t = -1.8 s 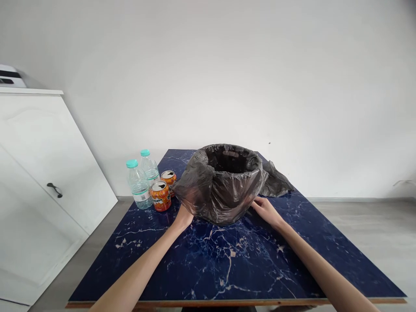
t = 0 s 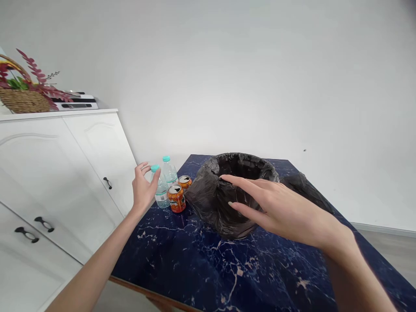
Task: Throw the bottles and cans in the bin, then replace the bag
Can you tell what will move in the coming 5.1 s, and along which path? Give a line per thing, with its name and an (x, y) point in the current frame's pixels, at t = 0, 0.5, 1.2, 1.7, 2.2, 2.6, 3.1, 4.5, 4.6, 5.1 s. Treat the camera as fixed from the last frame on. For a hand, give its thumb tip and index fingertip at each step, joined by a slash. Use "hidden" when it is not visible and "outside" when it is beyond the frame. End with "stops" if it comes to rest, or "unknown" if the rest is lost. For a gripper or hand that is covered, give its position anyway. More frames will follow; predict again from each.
clear bottle with teal cap: (161, 188) (148, 126) (245, 170) (241, 177) hidden hidden hidden hidden hidden hidden
clear bottle with teal cap: (170, 173) (170, 173) (170, 173) (170, 173) (172, 173) (176, 139) (260, 166) (265, 181) stops
orange soda can: (176, 199) (176, 199) (176, 199) (176, 199) (176, 199) (176, 199) (176, 199) (171, 167) (171, 163) (224, 177)
left hand: (160, 170)/(148, 164) (144, 131)/(82, 97) (251, 158)/(248, 145) (228, 141)/(226, 136) (177, 162)/(173, 158) (173, 135)/(168, 123) (252, 170)/(254, 145) unknown
right hand: (234, 206)/(222, 176) (249, 170)/(239, 159) (261, 155)/(252, 151) (260, 157)/(251, 152) (258, 160)/(249, 153) (258, 161)/(250, 153) (259, 162)/(249, 153) (257, 166)/(242, 158) (259, 163)/(245, 155) (260, 163)/(248, 155)

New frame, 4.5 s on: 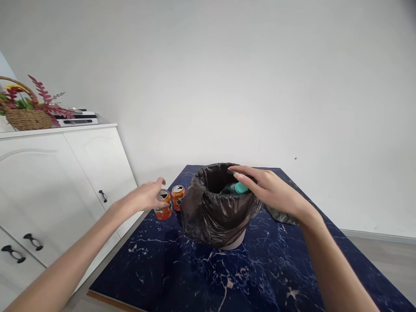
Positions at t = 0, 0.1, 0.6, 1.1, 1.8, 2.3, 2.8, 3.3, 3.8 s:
black trash bag: (221, 206) (221, 206) (221, 206) (221, 206) (221, 206) (224, 204) (229, 187) (232, 178) (232, 178)
orange soda can: (163, 178) (162, 175) (209, 187) (209, 187) (209, 187) (209, 187) (209, 187) hidden hidden
orange soda can: (178, 198) (178, 198) (178, 198) (179, 199) (223, 180) (224, 180) (224, 180) hidden hidden
right hand: (236, 176)/(227, 169) (238, 174)/(229, 167) (239, 174)/(231, 166) (238, 174)/(230, 167) (241, 171)/(232, 166) (251, 173)/(244, 185) (274, 155)/(275, 147) (286, 164)/(288, 163) (263, 186)/(253, 182)

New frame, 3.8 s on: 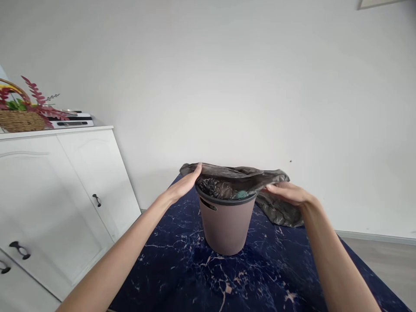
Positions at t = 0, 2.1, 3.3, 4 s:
left hand: (203, 168)/(206, 167) (199, 159)/(200, 160) (189, 153)/(196, 152) (188, 154)/(195, 153)
right hand: (260, 189)/(250, 185) (266, 159)/(259, 159) (321, 148)/(300, 158) (265, 173)/(250, 177)

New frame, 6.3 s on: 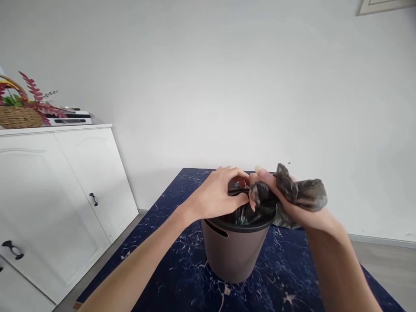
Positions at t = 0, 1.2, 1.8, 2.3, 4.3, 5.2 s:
black trash bag: (254, 202) (243, 201) (244, 200) (243, 202) (244, 208) (247, 195)
left hand: (249, 194)/(254, 189) (248, 171)/(248, 185) (250, 181)/(246, 165) (242, 179)/(244, 168) (221, 170)/(215, 178) (257, 246)/(220, 159)
right hand: (256, 179)/(258, 186) (258, 184)/(260, 182) (255, 172)/(257, 176) (256, 185)/(251, 184) unknown

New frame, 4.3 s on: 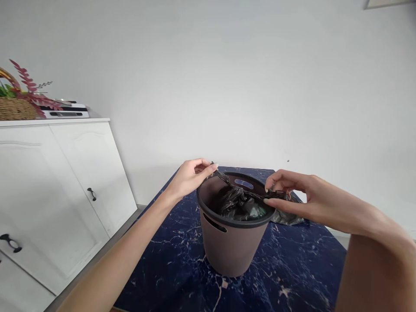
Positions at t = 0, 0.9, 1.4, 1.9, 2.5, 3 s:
mauve plastic trash bin: (233, 229) (233, 232) (235, 228) (228, 214) (204, 200) (205, 199)
black trash bag: (242, 204) (246, 191) hidden hidden (324, 251) (307, 260)
left hand: (220, 166)/(214, 174) (255, 242)/(219, 154) (246, 247)/(215, 172) (237, 222)/(219, 212) (204, 202)/(198, 188) (165, 192)/(170, 193)

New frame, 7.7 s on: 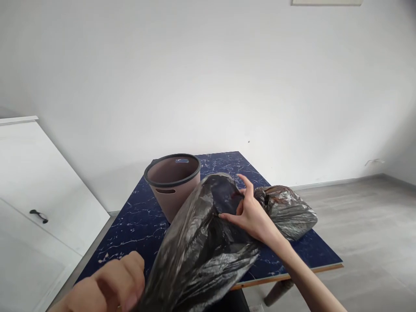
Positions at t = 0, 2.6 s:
mauve plastic trash bin: (173, 186) (190, 197)

